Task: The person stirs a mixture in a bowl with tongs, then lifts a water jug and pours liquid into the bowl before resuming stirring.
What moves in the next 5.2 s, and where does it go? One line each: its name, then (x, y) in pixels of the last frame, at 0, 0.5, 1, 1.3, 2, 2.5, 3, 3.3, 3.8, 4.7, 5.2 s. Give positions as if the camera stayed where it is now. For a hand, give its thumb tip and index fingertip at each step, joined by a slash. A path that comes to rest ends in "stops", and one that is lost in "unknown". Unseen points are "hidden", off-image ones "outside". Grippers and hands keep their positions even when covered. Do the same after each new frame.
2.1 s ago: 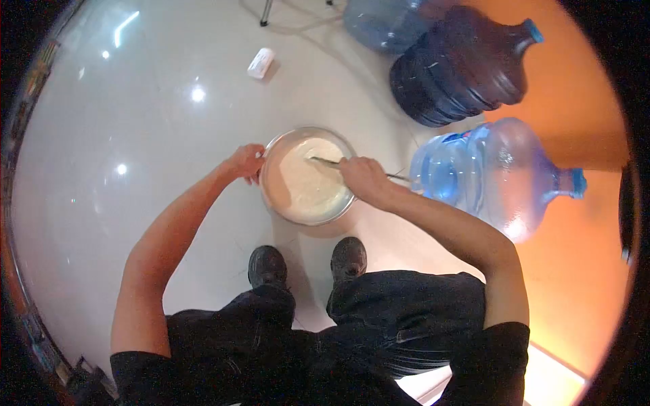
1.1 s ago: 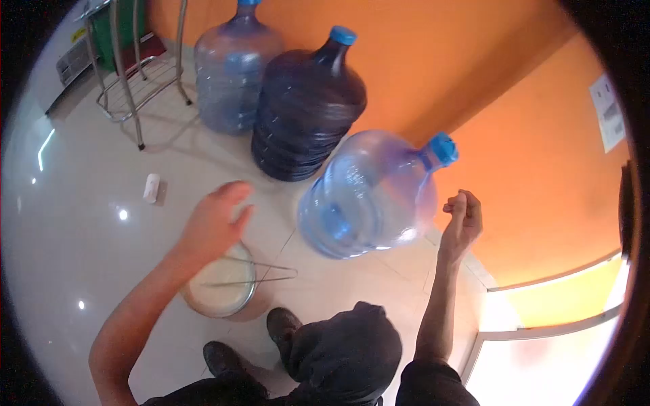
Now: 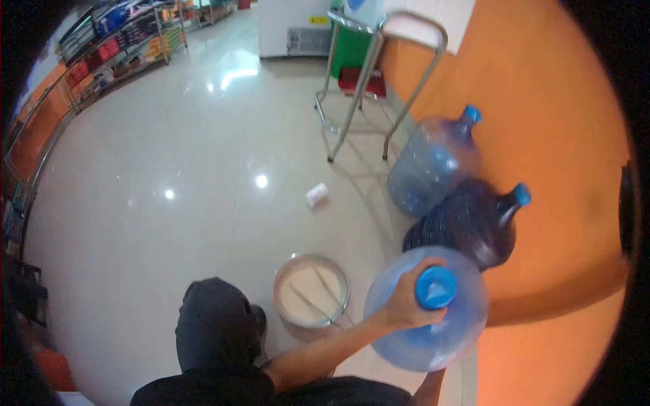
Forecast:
clear blue Aqua water jug: (427, 310) (410, 330) (402, 357) (407, 352) (405, 355) (402, 353) (402, 351) (400, 348) (404, 328) (464, 331) (466, 320)
left hand: (442, 306)/(445, 268) (377, 276)/(373, 258) (348, 285)/(351, 284) (340, 284)/(344, 283) (339, 290)/(346, 292) (339, 290)/(345, 292) (337, 288)/(342, 290) (338, 285)/(341, 285) (364, 273)/(360, 270) (498, 322)/(492, 303) (523, 319)/(530, 289)
right hand: (457, 336)/(450, 324) (473, 357)/(457, 350) (477, 378)/(463, 384) (487, 366)/(480, 373) (484, 363)/(473, 368) (481, 356)/(473, 361) (480, 354)/(466, 362) (476, 355)/(469, 360) (472, 327)/(459, 333) (486, 359)/(482, 355) (473, 356)/(469, 351)

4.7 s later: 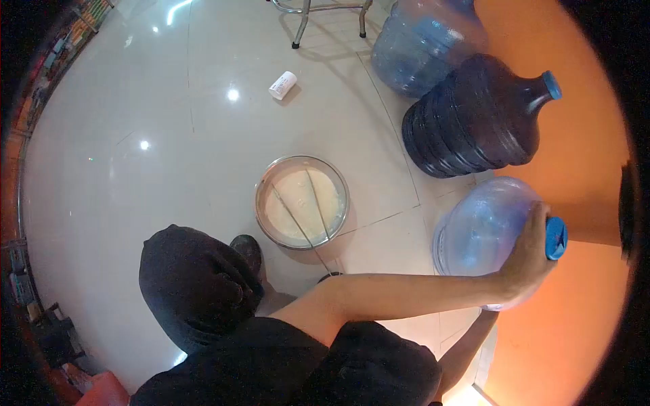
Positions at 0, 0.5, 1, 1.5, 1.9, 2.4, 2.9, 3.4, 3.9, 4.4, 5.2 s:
metal tongs: (312, 223) (312, 223) (309, 222) (322, 206) (316, 225) (320, 205) (351, 208) (331, 233) (324, 194) (349, 217) (326, 197)
clear blue Aqua water jug: (493, 242) (489, 225) (485, 229) stops
left hand: (552, 244)/(548, 217) (559, 237)/(568, 202) (337, 108)/(334, 93) (258, 105)/(259, 98) (264, 110)/(268, 104) (266, 112)/(270, 104) (266, 112)/(268, 104) (257, 111)/(262, 103) (257, 113)/(264, 103) (256, 108)/(258, 102) (253, 110)/(255, 104)
right hand: (513, 276)/(507, 268) (497, 268)/(490, 261) (307, 246)/(328, 223) (314, 216)/(326, 197) (314, 227)/(315, 217) (312, 207)/(313, 201) (341, 208)/(343, 213) (323, 231)/(326, 234) (319, 195)/(318, 191) (340, 216)/(342, 220) (319, 197)/(321, 196)

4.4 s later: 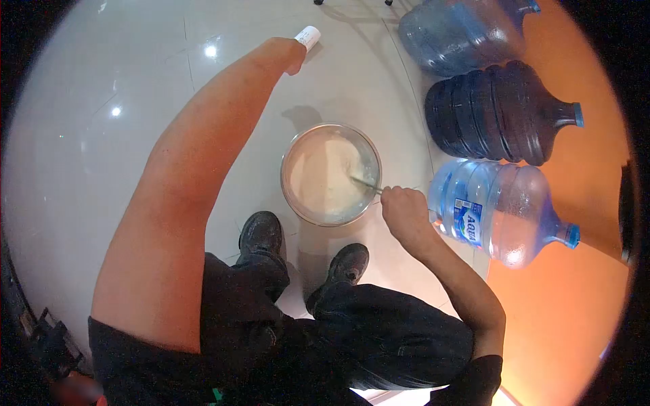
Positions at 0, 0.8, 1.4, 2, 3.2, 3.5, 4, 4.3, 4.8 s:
metal tongs: (393, 196) (368, 173) (385, 185) (374, 214) (388, 173) (375, 192) (365, 209) (358, 183) (390, 171)
right hand: (391, 198)/(392, 202) (370, 177)/(371, 175) (390, 190)/(390, 185) (388, 219)/(382, 211) (390, 180)/(391, 174) (383, 198)/(380, 188) (371, 214)/(367, 204) (359, 190)/(357, 184) (389, 173)/(389, 175)

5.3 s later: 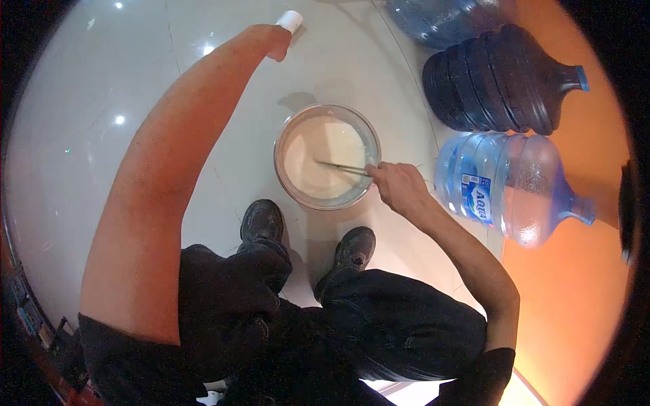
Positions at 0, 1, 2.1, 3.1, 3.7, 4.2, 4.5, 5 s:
metal tongs: (375, 174) (373, 159) (360, 184) (385, 146) (387, 167) (377, 196) (384, 185) (399, 166)
left hand: (274, 53)/(272, 43) (274, 58)/(272, 50) (262, 62)/(257, 55) (271, 62)/(266, 55) (264, 62)/(261, 53) (268, 57)/(265, 49) stops
right hand: (382, 176)/(376, 170) (379, 167)/(374, 155) (371, 187)/(363, 176) (393, 155)/(391, 141) (389, 172)/(384, 167) (383, 200)/(376, 189) (394, 189)/(384, 180) (404, 171)/(403, 162)

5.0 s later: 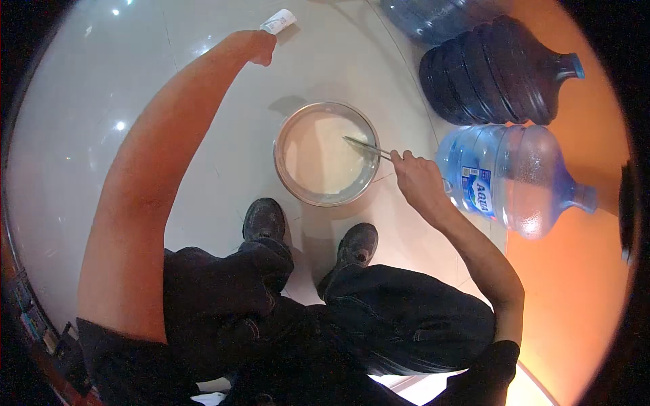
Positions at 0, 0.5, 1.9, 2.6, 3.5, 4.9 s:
metal tongs: (397, 160) (388, 181) (400, 144) (357, 165) (381, 135) (367, 137)
left hand: (262, 58)/(259, 51) (262, 59)/(258, 52) (298, 105)/(301, 102) stops
right hand: (402, 165)/(401, 156) (395, 182)/(395, 180) (409, 144)/(402, 143) (359, 168)/(356, 162) (385, 139)/(383, 137) (363, 140)/(364, 142)

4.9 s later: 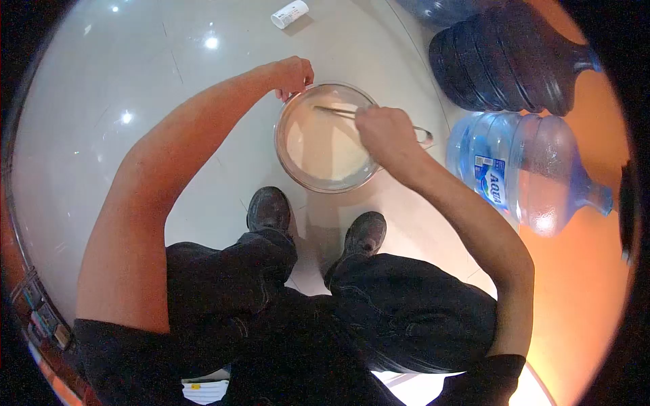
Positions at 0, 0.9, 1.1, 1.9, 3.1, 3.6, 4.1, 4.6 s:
metal tongs: (373, 121) (371, 173) (374, 155) (396, 129) (391, 144) (401, 160) (378, 168) (381, 194)
right hand: (368, 125)/(370, 126) (371, 178)/(372, 175) (375, 160)/(378, 163) (403, 135)/(403, 131) (403, 151)/(396, 144) (408, 161)/(405, 155) (382, 172)/(377, 166) (387, 205)/(380, 186)

